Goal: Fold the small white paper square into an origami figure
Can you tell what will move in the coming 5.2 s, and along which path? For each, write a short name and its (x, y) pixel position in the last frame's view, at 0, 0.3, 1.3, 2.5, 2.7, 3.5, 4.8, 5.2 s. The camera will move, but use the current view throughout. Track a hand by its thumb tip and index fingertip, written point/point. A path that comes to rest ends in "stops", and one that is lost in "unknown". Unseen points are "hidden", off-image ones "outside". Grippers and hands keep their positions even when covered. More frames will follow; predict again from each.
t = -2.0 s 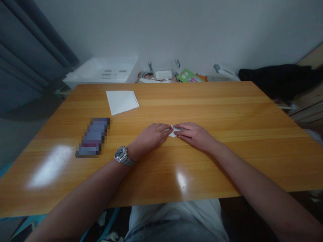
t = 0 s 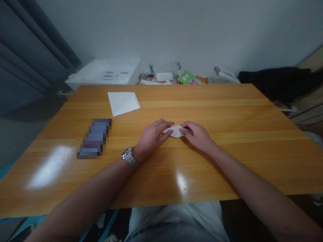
left hand: (173, 131)/(174, 126) (172, 134)/(174, 131) (173, 139)/(173, 134) (174, 135)/(174, 135) (175, 134)/(174, 135) (173, 133)/(174, 132) (166, 137)/(168, 131) (171, 143)/(174, 131)
right hand: (180, 129)/(180, 131) (180, 130)/(179, 131) (180, 138)/(177, 138) (180, 134)/(179, 136) (179, 134)/(178, 136) (180, 138)/(173, 134) (179, 142)/(175, 131) (181, 138)/(174, 130)

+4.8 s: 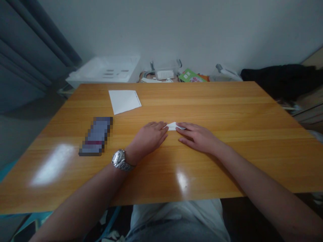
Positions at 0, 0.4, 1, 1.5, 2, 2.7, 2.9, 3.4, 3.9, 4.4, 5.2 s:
left hand: (167, 135)/(169, 129) (172, 141)/(175, 129) (172, 141)/(175, 129) (172, 142)/(175, 129) (172, 138)/(173, 126) (174, 140)/(176, 129) (175, 141)/(176, 130) (176, 141)/(176, 131) (170, 135)/(173, 129) (171, 136)/(174, 129) (173, 135)/(175, 132)
right hand: (181, 140)/(176, 129) (182, 136)/(175, 128) (187, 134)/(180, 131) (186, 133)/(180, 130) (184, 141)/(177, 137) (182, 137)/(175, 131) (182, 136)/(175, 131) (181, 137)/(176, 130) (181, 137)/(177, 135) (180, 137)/(175, 134) (178, 135)/(176, 136)

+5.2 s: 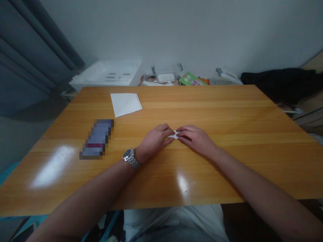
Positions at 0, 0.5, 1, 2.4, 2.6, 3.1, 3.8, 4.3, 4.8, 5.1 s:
left hand: (174, 138)/(175, 135) (173, 135)/(173, 136) (173, 134)/(173, 135) (173, 141)/(175, 137) (173, 141)/(176, 137) (171, 144)/(176, 135) (170, 142)/(174, 137) (170, 146)/(175, 136) (174, 150)/(176, 135) (172, 149)/(175, 135)
right hand: (179, 138)/(176, 139) (179, 136)/(177, 136) (178, 134)/(178, 135) (181, 141)/(176, 137) (181, 141)/(177, 138) (185, 137)/(179, 133) (184, 140)/(178, 135) (182, 145)/(176, 134) (183, 142)/(176, 135) (187, 141)/(178, 135)

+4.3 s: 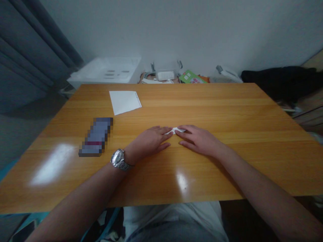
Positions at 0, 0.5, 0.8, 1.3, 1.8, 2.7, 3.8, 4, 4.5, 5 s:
left hand: (170, 144)/(175, 134) (173, 148)/(176, 133) (171, 147)/(174, 133) (169, 145)/(173, 135) (170, 142)/(175, 132) (172, 136)/(174, 132) (171, 139)/(171, 137) (171, 139)/(171, 138) stops
right hand: (181, 143)/(175, 132) (182, 140)/(175, 133) (186, 139)/(177, 133) (186, 138)/(177, 133) (186, 134)/(178, 132) (181, 136)/(177, 136) (180, 135)/(174, 134) (179, 136)/(173, 133) (180, 137)/(174, 135) (181, 138)/(174, 135)

